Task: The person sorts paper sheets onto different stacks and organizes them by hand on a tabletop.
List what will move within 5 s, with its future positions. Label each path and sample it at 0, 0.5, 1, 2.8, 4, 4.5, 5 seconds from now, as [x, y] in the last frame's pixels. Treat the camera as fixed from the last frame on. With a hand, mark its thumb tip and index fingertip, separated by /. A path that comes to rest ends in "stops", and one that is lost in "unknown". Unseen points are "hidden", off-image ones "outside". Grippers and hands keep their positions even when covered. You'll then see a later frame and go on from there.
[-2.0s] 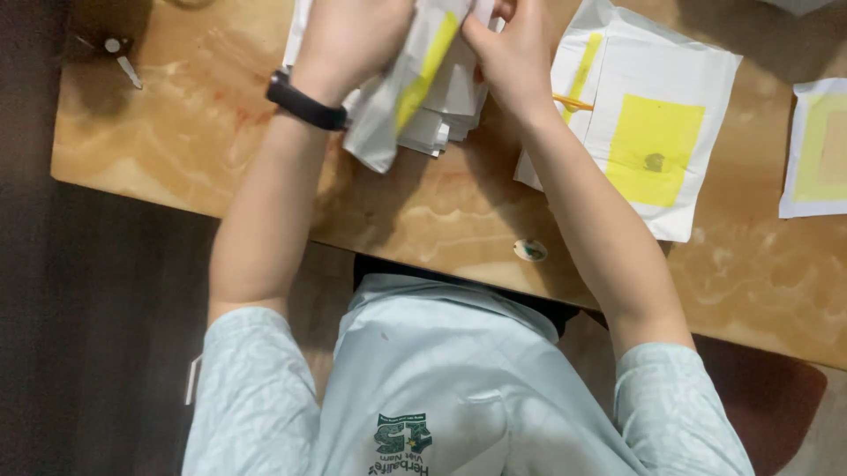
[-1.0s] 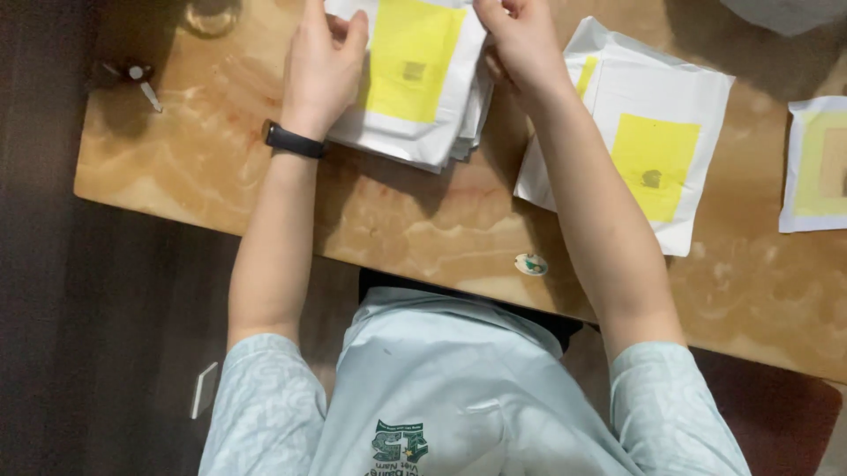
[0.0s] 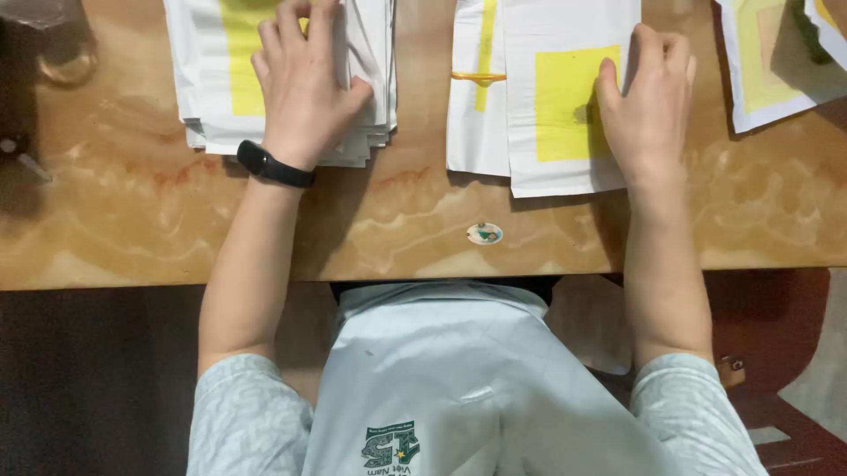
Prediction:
white paper sheets with yellow square: [574, 103] [575, 109] [508, 127] [281, 31] stops
white paper sheet with yellow square: hidden hidden [553, 63] [553, 63] [553, 63] [551, 56] [543, 84]
left hand: [351, 80]/outside [366, 38]/[321, 1] [467, 132]/[470, 59] unknown
right hand: [605, 70]/[633, 35] [624, 62]/[637, 45] [546, 144]/[544, 128] [332, 43]/outside [568, 72]/[590, 29] [531, 136]/[559, 80] [546, 180]/[559, 172]

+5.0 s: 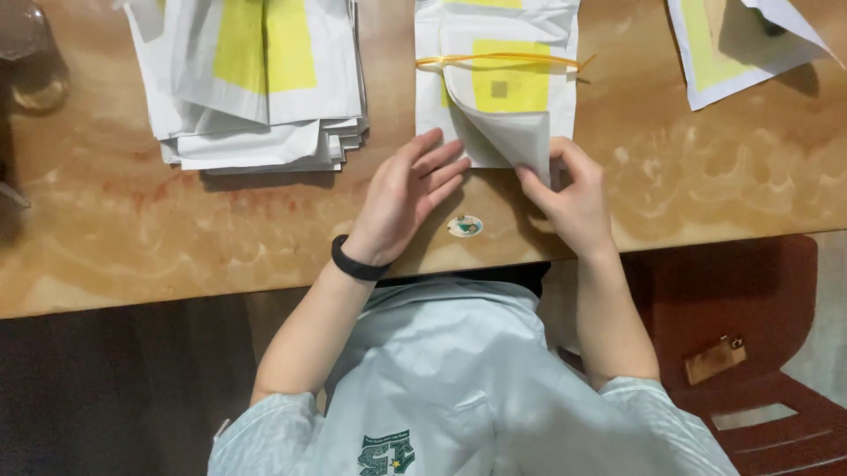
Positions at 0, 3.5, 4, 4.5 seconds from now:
white paper sheet with yellow square: [510, 79] [503, 115] stops
green lighter: [768, 22] hidden outside [170, 22]
left hand: [410, 139]/[436, 127] [345, 73]/[335, 27] [364, 80]/[339, 37] [382, 114]/[368, 63]

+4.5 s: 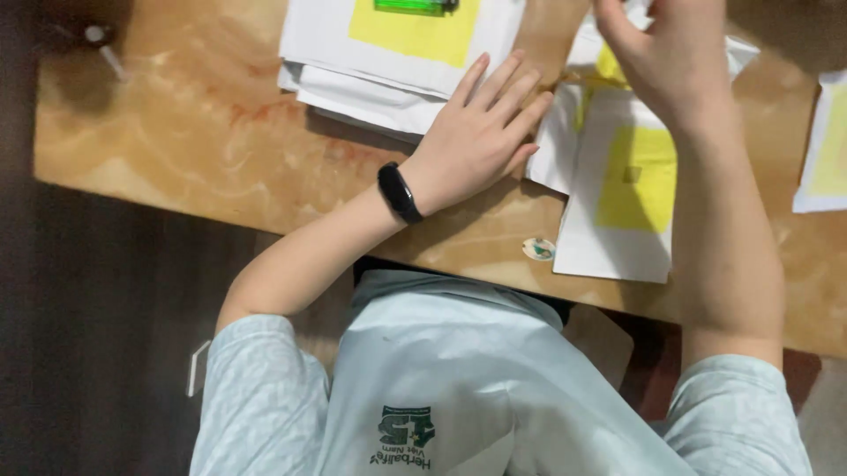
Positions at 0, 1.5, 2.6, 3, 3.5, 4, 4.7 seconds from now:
white paper sheets with yellow square: [612, 71] [612, 71] [585, 70] [591, 55] [671, 43] [644, 71] [681, 119]
white paper sheet with yellow square: [635, 180] [635, 180] [623, 192] [655, 200] [657, 286] stops
paper sheet with orange print on yellow: [828, 148] [616, 226] [63, 192] stops
left hand: [533, 148]/[545, 95] [536, 196]/[555, 176] [581, 197]/[598, 185] [618, 193]/[645, 157] [721, 56]/[755, 9] [734, 53]/outside [787, 160]/outside
right hand: outside [618, 254]/[633, 212] [672, 136]/[693, 114] [690, 136]/[695, 122] [825, 65]/[815, 13] [669, 136]/outside [765, 210]/outside

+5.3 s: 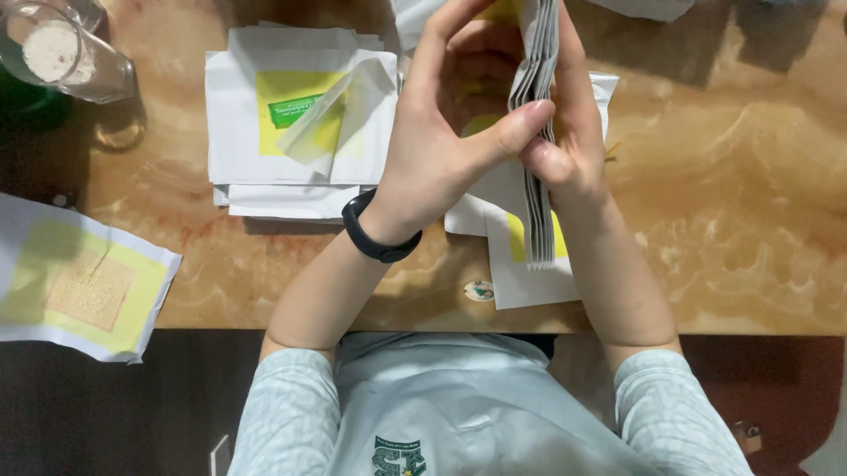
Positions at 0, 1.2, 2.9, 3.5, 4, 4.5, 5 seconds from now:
white paper sheets with yellow square: [535, 119] [527, 134] hidden [276, 164] [320, 176] [412, 188] [476, 203]
white paper sheets with yellow square: hidden hidden [541, 216] [533, 220] [524, 203] [512, 189] [512, 189]
left hand: [541, 117]/[499, 4] [473, 127]/[496, 48] unknown
right hand: [528, 150]/outside [681, 133]/[643, 100] [583, 182]/[587, 174] [577, 187]/[585, 186] [576, 179]/[583, 181] [536, 190]/[550, 150] [476, 257]/[495, 166]

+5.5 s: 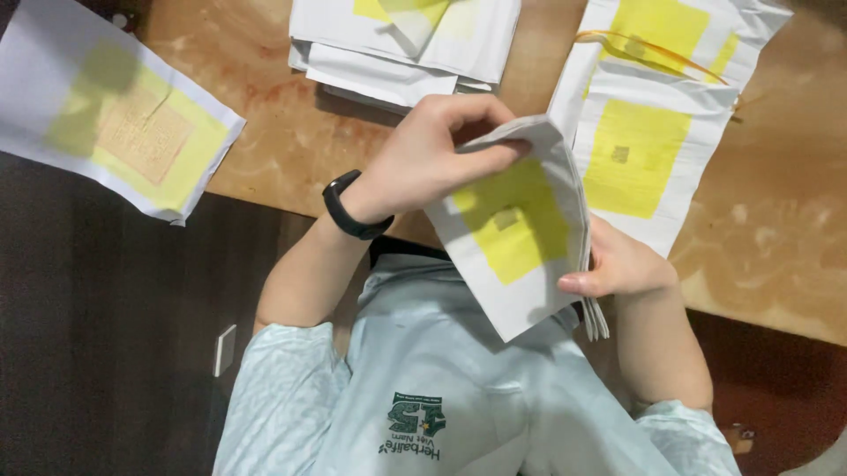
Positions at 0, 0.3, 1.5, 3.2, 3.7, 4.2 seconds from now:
white paper sheets with yellow square: [513, 222] [462, 143] outside [383, 5] outside outside
left hand: [511, 148]/[519, 128] [411, 59]/[403, 66] [499, 32]/outside [382, 58]/outside [448, 46]/[452, 25] [517, 71]/[540, 43]
right hand: [569, 284]/[534, 201] [603, 273]/[573, 184] unknown

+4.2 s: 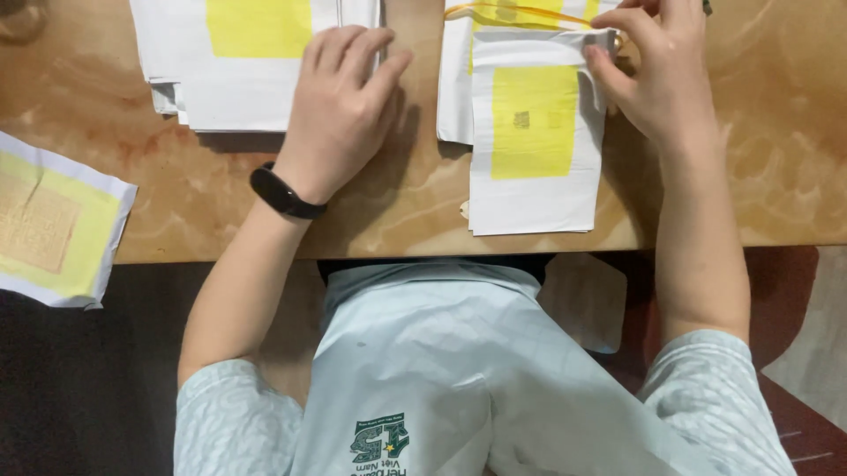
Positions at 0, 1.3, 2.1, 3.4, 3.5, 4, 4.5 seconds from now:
white paper sheets with yellow square: [533, 122] [536, 96] [584, 117] [572, 72] [559, 35] [560, 21] [568, 92]
left hand: [394, 85]/[406, 56] [505, 105]/[515, 64] [533, 134]/[536, 94] [492, 57]/[498, 36] [470, 9]/outside outside [505, 78]/[515, 28]
right hand: [596, 53]/[605, 33] [570, 93]/[574, 77] [662, 82]/[687, 73] [631, 16]/outside [614, 16]/outside [614, 13]/outside [629, 16]/outside

